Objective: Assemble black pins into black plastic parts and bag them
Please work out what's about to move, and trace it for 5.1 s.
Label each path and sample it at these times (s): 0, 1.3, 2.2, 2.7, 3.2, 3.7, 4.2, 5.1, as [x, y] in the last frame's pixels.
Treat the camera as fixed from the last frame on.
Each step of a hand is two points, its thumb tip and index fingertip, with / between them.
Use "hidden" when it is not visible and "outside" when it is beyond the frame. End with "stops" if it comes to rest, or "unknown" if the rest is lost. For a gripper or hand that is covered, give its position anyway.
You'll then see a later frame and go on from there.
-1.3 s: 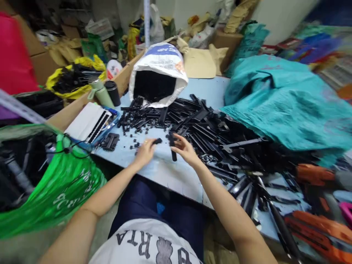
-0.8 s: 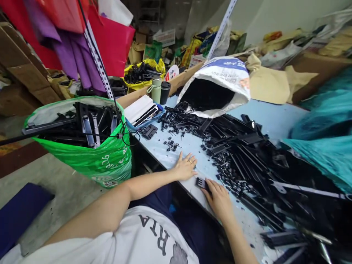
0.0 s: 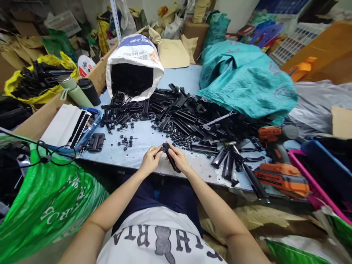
black plastic channel bar: [172, 160] [172, 156] [165, 158] [169, 157] [169, 157] [164, 158] stops
short black plastic strut: [164, 148] [165, 167] [162, 167] [160, 166] [160, 166] [159, 166] [160, 167] hidden
left hand: [161, 153]/[163, 146] [166, 157]/[168, 156] [174, 169]/[172, 158] [176, 144]/[178, 144] [148, 156]/[150, 155] [148, 155]/[150, 159] [158, 160]/[161, 154] [176, 172]/[173, 159]
right hand: [169, 150]/[165, 142] [217, 122]/[213, 122] [180, 167]/[181, 163] [190, 149]/[189, 149] [182, 156]/[179, 155] [178, 157]/[175, 158] [178, 156]/[177, 159] [179, 170]/[174, 161]

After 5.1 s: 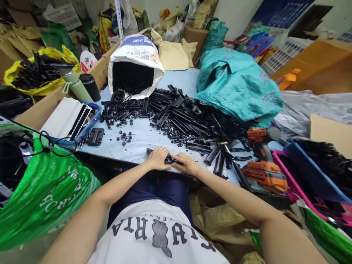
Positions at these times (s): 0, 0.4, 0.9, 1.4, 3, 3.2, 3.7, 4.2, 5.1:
black plastic channel bar: [161, 155] [159, 154] [158, 154] [173, 189] [166, 128] stops
long black plastic arm: [177, 162] [185, 162] [185, 163] [187, 194] hidden hidden hidden hidden hidden
black plastic channel bar: hidden hidden hidden hidden [164, 142] [163, 152] [172, 152] [174, 143] [168, 158]
short black plastic strut: hidden hidden hidden hidden hidden [146, 138] [164, 143] [168, 138] hidden
left hand: [172, 166]/[170, 155] [157, 158]/[153, 160] [158, 158]/[155, 157] [167, 176]/[165, 179] [124, 119]/[123, 118] [144, 142]/[144, 138] [163, 144]/[163, 138] [165, 141]/[168, 133] [164, 157]/[171, 147]
right hand: [175, 165]/[171, 156] [154, 156]/[149, 148] [160, 161]/[160, 149] [189, 181]/[184, 187] [165, 148]/[163, 141] [163, 157]/[160, 150] [172, 141]/[167, 136] [173, 146]/[171, 134] [194, 133]/[195, 127]

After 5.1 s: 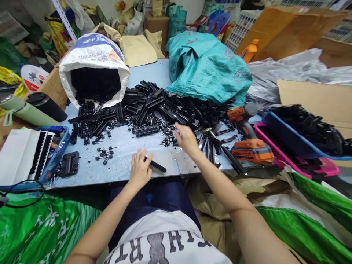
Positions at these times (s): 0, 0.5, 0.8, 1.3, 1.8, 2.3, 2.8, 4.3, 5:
black plastic channel bar: [155, 165] [148, 161] [149, 161] [145, 162] stops
long black plastic arm: hidden hidden hidden [170, 169] [167, 168] [167, 162] [170, 160] [170, 161] [172, 163]
left hand: [150, 166]/[154, 153] [147, 162]/[151, 155] [151, 163]/[153, 155] [155, 163]/[158, 157] [162, 175]/[157, 161] [131, 150]/[130, 143] [127, 159]/[128, 158] [129, 171]/[137, 163] [143, 172]/[142, 176]
right hand: [174, 132]/[173, 124] [195, 109]/[197, 108] [194, 113]/[198, 108] [171, 172]/[171, 168] [168, 171]/[169, 167] [167, 158]/[166, 152] [166, 141]/[165, 140] [161, 169]/[155, 160] [136, 174]/[129, 165]

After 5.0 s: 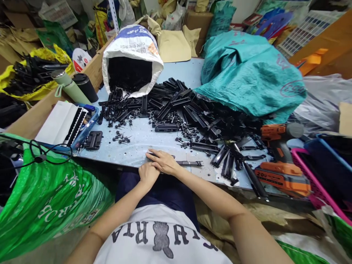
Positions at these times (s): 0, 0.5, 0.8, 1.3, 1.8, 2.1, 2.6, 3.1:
black plastic channel bar: [161, 157] [160, 157] [164, 158] [169, 170] [175, 216] [175, 161] [166, 136] [162, 134]
long black plastic arm: [187, 164] [186, 166] [181, 165] [180, 176] [189, 218] hidden hidden hidden
left hand: [157, 165]/[154, 168] [154, 165]/[150, 166] [166, 165]/[166, 152] [166, 188]/[168, 168] [164, 203]/[177, 202] [172, 172]/[170, 150] [166, 130]/[162, 121] [111, 125]/[109, 124]
right hand: [151, 164]/[145, 155] [154, 165]/[149, 155] [178, 168]/[185, 164] [177, 170]/[187, 171] [197, 210]/[179, 197] [174, 144]/[170, 146] [165, 113]/[163, 115] [166, 158]/[164, 149]

